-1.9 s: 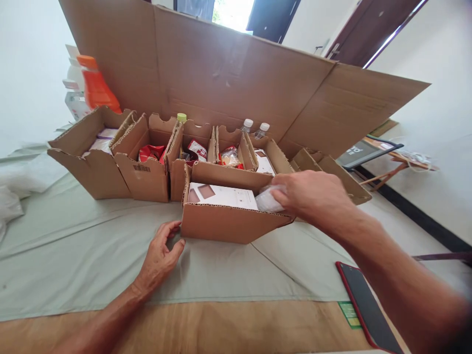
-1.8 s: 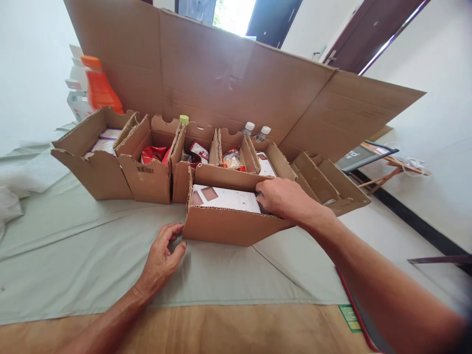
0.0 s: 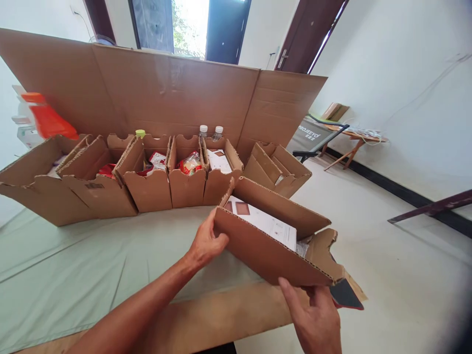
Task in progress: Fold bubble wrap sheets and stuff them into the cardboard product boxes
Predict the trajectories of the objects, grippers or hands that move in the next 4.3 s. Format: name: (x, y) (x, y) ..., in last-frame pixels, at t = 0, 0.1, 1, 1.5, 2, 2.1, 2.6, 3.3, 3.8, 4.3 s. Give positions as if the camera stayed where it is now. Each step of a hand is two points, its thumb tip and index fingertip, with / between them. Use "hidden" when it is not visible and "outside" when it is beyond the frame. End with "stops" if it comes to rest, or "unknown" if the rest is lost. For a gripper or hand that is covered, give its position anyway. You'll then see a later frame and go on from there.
cardboard box with white carton: (274, 236) (279, 238) (282, 217) (261, 184) (252, 171) stops
cardboard box with white carton: (221, 170) (221, 170) (221, 170) (221, 170) (221, 170) (221, 170) (224, 168) (274, 248) (199, 223) (176, 209)
left hand: (224, 236)/(229, 211) (230, 229)/(235, 205) (241, 252)/(244, 226) (240, 251)/(245, 232) (239, 251)/(246, 240) (240, 251)/(246, 240) (235, 242)/(238, 226) (207, 250)/(196, 218) (162, 255)/(152, 233) (139, 248)/(134, 234)
right hand: (283, 277)/(294, 272) (288, 282)/(302, 275) (268, 251)/(322, 244) (249, 212)/(281, 200) (242, 212)/(247, 195) (242, 211)/(244, 197) (224, 181)/(219, 181) (361, 308)/(375, 274) (229, 245)/(232, 225) (211, 231)/(215, 219)

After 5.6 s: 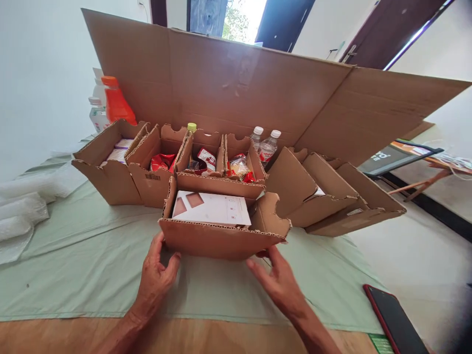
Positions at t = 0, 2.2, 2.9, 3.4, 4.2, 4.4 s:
cardboard box with white carton: (220, 219) (210, 217) stops
bubble wrap sheet: (15, 234) (75, 293) (206, 336) outside (215, 310) (220, 312)
left hand: (176, 249)/(169, 229) (54, 308)/(77, 276) (178, 334)/(157, 258) (154, 293)/(158, 259) (138, 295)/(139, 263) (161, 295)/(169, 276)
right hand: (253, 257)/(254, 243) (265, 268)/(258, 252) (225, 345)/(223, 344) (293, 351)/(289, 337) (286, 301)/(297, 282) (233, 306)/(226, 284)

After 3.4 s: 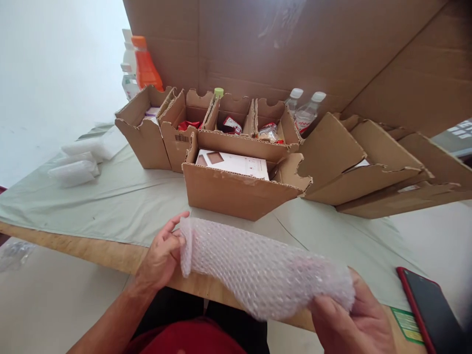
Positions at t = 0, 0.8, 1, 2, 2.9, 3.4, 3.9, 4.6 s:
bubble wrap sheet: (262, 270) (238, 248) (242, 249) (242, 251) (151, 248) (155, 214) (154, 233) (158, 243)
left hand: (187, 232)/(188, 213) (173, 236)/(172, 214) (192, 237)/(198, 226) (185, 235)/(181, 240) outside/(145, 255) (147, 231)/(145, 205) (140, 268)/(146, 246) (142, 260)/(147, 243)
right hand: (315, 287)/(311, 280) (309, 261)/(322, 249) (254, 256)/(249, 239) (296, 257)/(292, 257) (187, 272)/(178, 268) (180, 253)/(168, 237) (171, 255)/(160, 254) (175, 259)/(168, 249)

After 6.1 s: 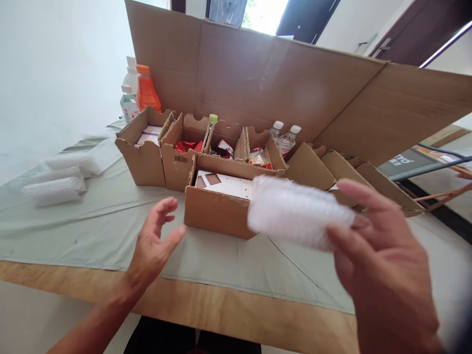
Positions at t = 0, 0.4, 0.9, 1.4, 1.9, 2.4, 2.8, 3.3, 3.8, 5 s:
cardboard box with white carton: (229, 199) (239, 199) (240, 200) (238, 204) (227, 213) (310, 243) (311, 233) (290, 202) (287, 158) (287, 158)
bubble wrap sheet: (296, 213) (275, 193) (269, 193) (279, 197) (291, 213) (366, 271) (348, 267) hidden hidden hidden
cardboard box with snack bag: (263, 151) (263, 151) (263, 151) (263, 151) (263, 151) (263, 151) (263, 151) (263, 151) (263, 151) (325, 278)
left hand: (182, 223)/(173, 201) (196, 220)/(192, 200) (195, 219)/(192, 200) (215, 220)/(206, 198) (202, 242)/(190, 214) (263, 243)/(259, 216) (280, 279)/(284, 238) (273, 273)/(272, 234) (274, 273)/(274, 241) (251, 294)/(237, 249)
right hand: (320, 215)/(334, 182) (284, 188)/(282, 190) (291, 184)/(280, 177) (273, 227)/(272, 217) (281, 247)/(278, 229) (359, 300)/(367, 283) (328, 280)/(330, 283) (296, 235)/(303, 240) (295, 219)/(290, 214) unknown

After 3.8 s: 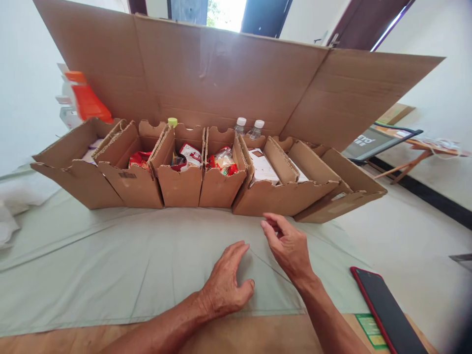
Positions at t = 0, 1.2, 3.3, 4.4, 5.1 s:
cardboard box with snack bag: (223, 169) (298, 287) (275, 218) stops
bubble wrap sheet: hidden hidden (56, 308) outside outside
left hand: (248, 285)/(248, 245) (217, 323)/(202, 267) outside/(44, 277) outside (134, 345)/(146, 340)

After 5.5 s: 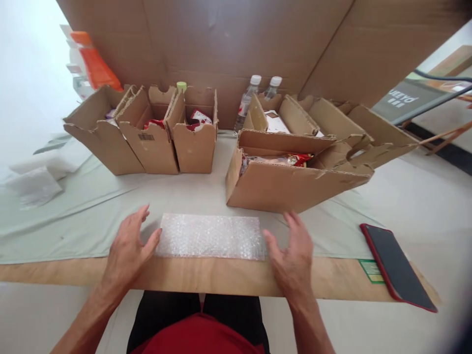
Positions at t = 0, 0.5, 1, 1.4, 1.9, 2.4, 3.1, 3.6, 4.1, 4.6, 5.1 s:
cardboard box with snack bag: (289, 175) (289, 175) (289, 175) (289, 175) (289, 175) (289, 175) (289, 175) (289, 175) (289, 175) (289, 175) (284, 187)
bubble wrap sheet: (211, 237) (221, 234) (213, 240) (196, 240) (193, 231) (191, 224) (186, 225) (187, 236) (183, 259) (259, 254) (364, 154)
left hand: (160, 226)/(154, 206) (183, 228)/(188, 223) (166, 227)/(165, 229) (182, 191)/(187, 175) (179, 272)/(191, 259) (178, 242)/(182, 223) (178, 242)/(183, 228) (174, 243)/(179, 229) (181, 262)/(184, 248) (224, 234)/(226, 205) (266, 188)/(280, 192)
right hand: (263, 226)/(274, 210) (257, 236)/(253, 224) (252, 231)/(250, 233) (224, 270)/(217, 249) (227, 267)/(220, 256) (219, 257)/(200, 247) (209, 249)/(196, 245) (206, 256)/(196, 247) (208, 262)/(201, 253) (276, 256)/(266, 251) (404, 140)/(379, 157)

